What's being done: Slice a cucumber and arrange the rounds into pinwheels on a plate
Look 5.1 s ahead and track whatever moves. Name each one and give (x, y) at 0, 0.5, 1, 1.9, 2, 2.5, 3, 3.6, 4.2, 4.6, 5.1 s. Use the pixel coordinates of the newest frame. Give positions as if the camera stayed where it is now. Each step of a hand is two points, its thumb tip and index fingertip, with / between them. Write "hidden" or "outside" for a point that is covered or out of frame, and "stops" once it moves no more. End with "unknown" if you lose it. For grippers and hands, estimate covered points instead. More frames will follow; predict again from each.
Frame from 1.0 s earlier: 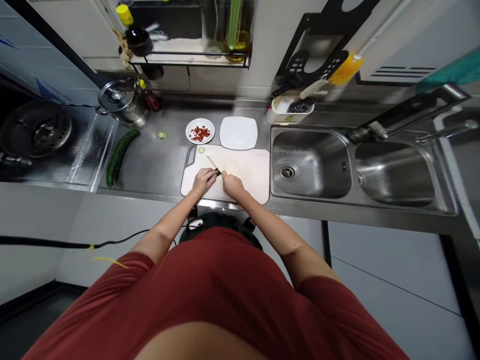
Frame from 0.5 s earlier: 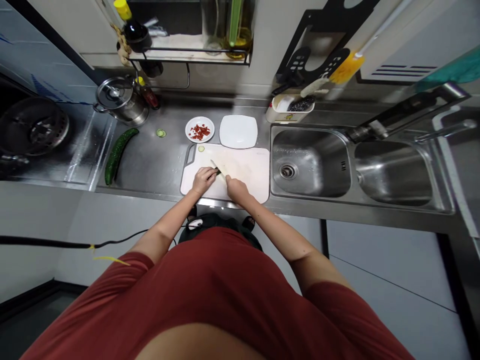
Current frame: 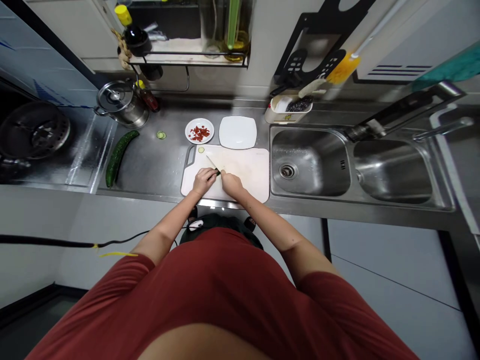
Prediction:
kitchen knife with black handle: (216, 167) (221, 172) (221, 173) (220, 172) (220, 172) (218, 170) (218, 169) (219, 170) (220, 171) (217, 168) (222, 176)
right hand: (227, 179)/(222, 176) (232, 186)/(227, 181) (233, 185)/(229, 182) (231, 184)/(227, 180) (231, 184)/(227, 180) (230, 182)/(225, 178) (229, 181)/(224, 177) (229, 183)/(225, 179) (231, 184)/(226, 181) (226, 179)/(222, 176) (233, 188)/(229, 185)

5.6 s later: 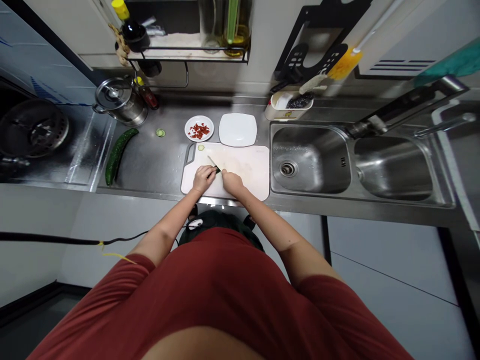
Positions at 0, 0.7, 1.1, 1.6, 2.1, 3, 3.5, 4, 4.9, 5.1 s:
kitchen knife with black handle: (217, 167) (225, 176) (236, 178) (244, 178) (241, 176) (244, 176) (244, 175) (244, 174) (246, 166) (247, 167)
thin cucumber round: hidden hidden (223, 168) (229, 170) (226, 170) (205, 150) stops
left hand: (215, 172)/(217, 170) (215, 172)/(216, 169) (211, 167)/(210, 164) (229, 171)/(230, 165) (228, 169)/(225, 166) (205, 152)/(203, 148) (201, 150)/(202, 147) (204, 151)/(204, 149) (199, 158)/(199, 156) (204, 163)/(204, 162)
right hand: (228, 179)/(223, 176) (236, 188)/(231, 184) (245, 185)/(241, 181) (248, 180)/(242, 171) (247, 178)/(241, 171) (254, 181)/(248, 172) (255, 182)/(249, 172) (254, 180)/(248, 173) (252, 177)/(250, 173) (249, 176)/(247, 175)

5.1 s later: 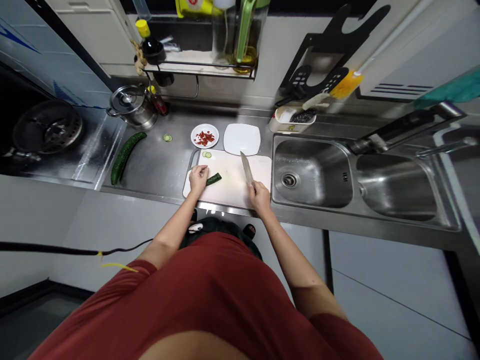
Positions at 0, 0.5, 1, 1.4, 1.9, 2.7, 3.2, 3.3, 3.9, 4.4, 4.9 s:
kitchen knife with black handle: (249, 175) (230, 179) (226, 179) (226, 179) (228, 184) (224, 179) (220, 174) (222, 176) (220, 174) (225, 181) (221, 175)
left hand: (207, 169)/(208, 168) (216, 178)/(218, 175) stops
right hand: (250, 185)/(248, 183) (234, 187)/(235, 187) (231, 188)/(232, 187) (232, 189)/(232, 188) (236, 193)/(234, 192) (233, 189)/(230, 188) (230, 185)/(226, 183) (231, 188)/(227, 186) (229, 186)/(225, 184) (233, 193)/(230, 191) (230, 187)/(226, 186)

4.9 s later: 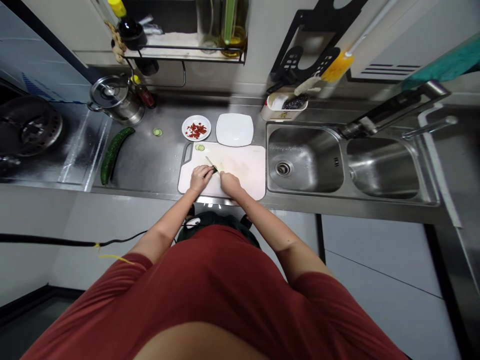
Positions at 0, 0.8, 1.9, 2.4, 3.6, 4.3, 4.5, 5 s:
kitchen knife with black handle: (215, 168) (216, 169) (214, 167) (225, 181) (241, 173) stops
thin cucumber round: hidden (218, 167) (218, 167) (218, 167) (218, 167) (218, 162) (212, 155) (206, 149)
left hand: (212, 171)/(214, 169) (212, 171)/(214, 169) (212, 171)/(213, 169) (212, 171)/(213, 169) (218, 168)/(216, 163) (219, 166)/(221, 165) (215, 157)/(214, 155) (203, 150)/(205, 145)
right hand: (225, 179)/(221, 178) (225, 181)/(221, 179) (223, 178)/(220, 176) (235, 194)/(231, 191) (247, 186)/(246, 181) stops

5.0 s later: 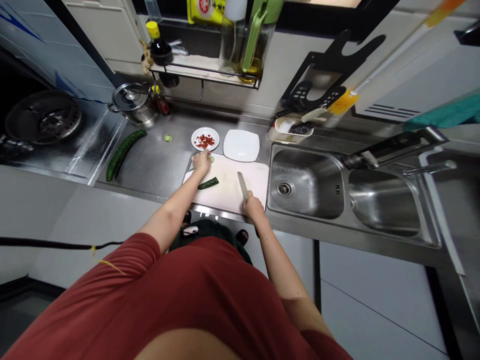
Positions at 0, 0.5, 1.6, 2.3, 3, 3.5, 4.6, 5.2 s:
kitchen knife with black handle: (244, 188) (244, 188) (244, 188) (243, 189) (226, 186) (224, 186) (222, 185) (218, 177)
left hand: (209, 160)/(211, 155) (212, 161)/(211, 160) (205, 168)/(204, 166) (210, 180)/(210, 178) (215, 182)/(216, 179) stops
right hand: (248, 201)/(247, 197) (248, 201)/(247, 197) (247, 201)/(247, 196) (246, 201)/(246, 197) (232, 197)/(231, 193) (230, 196)/(228, 193) (230, 197)/(227, 193) (226, 190)/(223, 186)

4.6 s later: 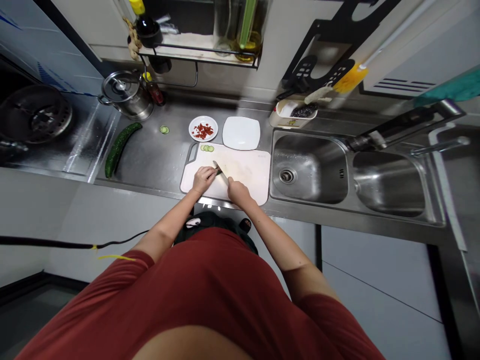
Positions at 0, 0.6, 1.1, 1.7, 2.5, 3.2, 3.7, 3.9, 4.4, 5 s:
kitchen knife with black handle: (223, 175) (218, 168) (219, 169) (223, 175) (221, 172) (217, 168) (222, 175) (221, 173) (218, 168) (223, 176)
right hand: (232, 187)/(229, 183) (227, 180)/(224, 176) (228, 181)/(224, 178) (231, 186)/(227, 182) (230, 183)/(225, 180) (225, 180)/(221, 176) (230, 187)/(227, 183) (228, 185)/(225, 181) (227, 181)/(223, 178) (231, 189)/(227, 185)

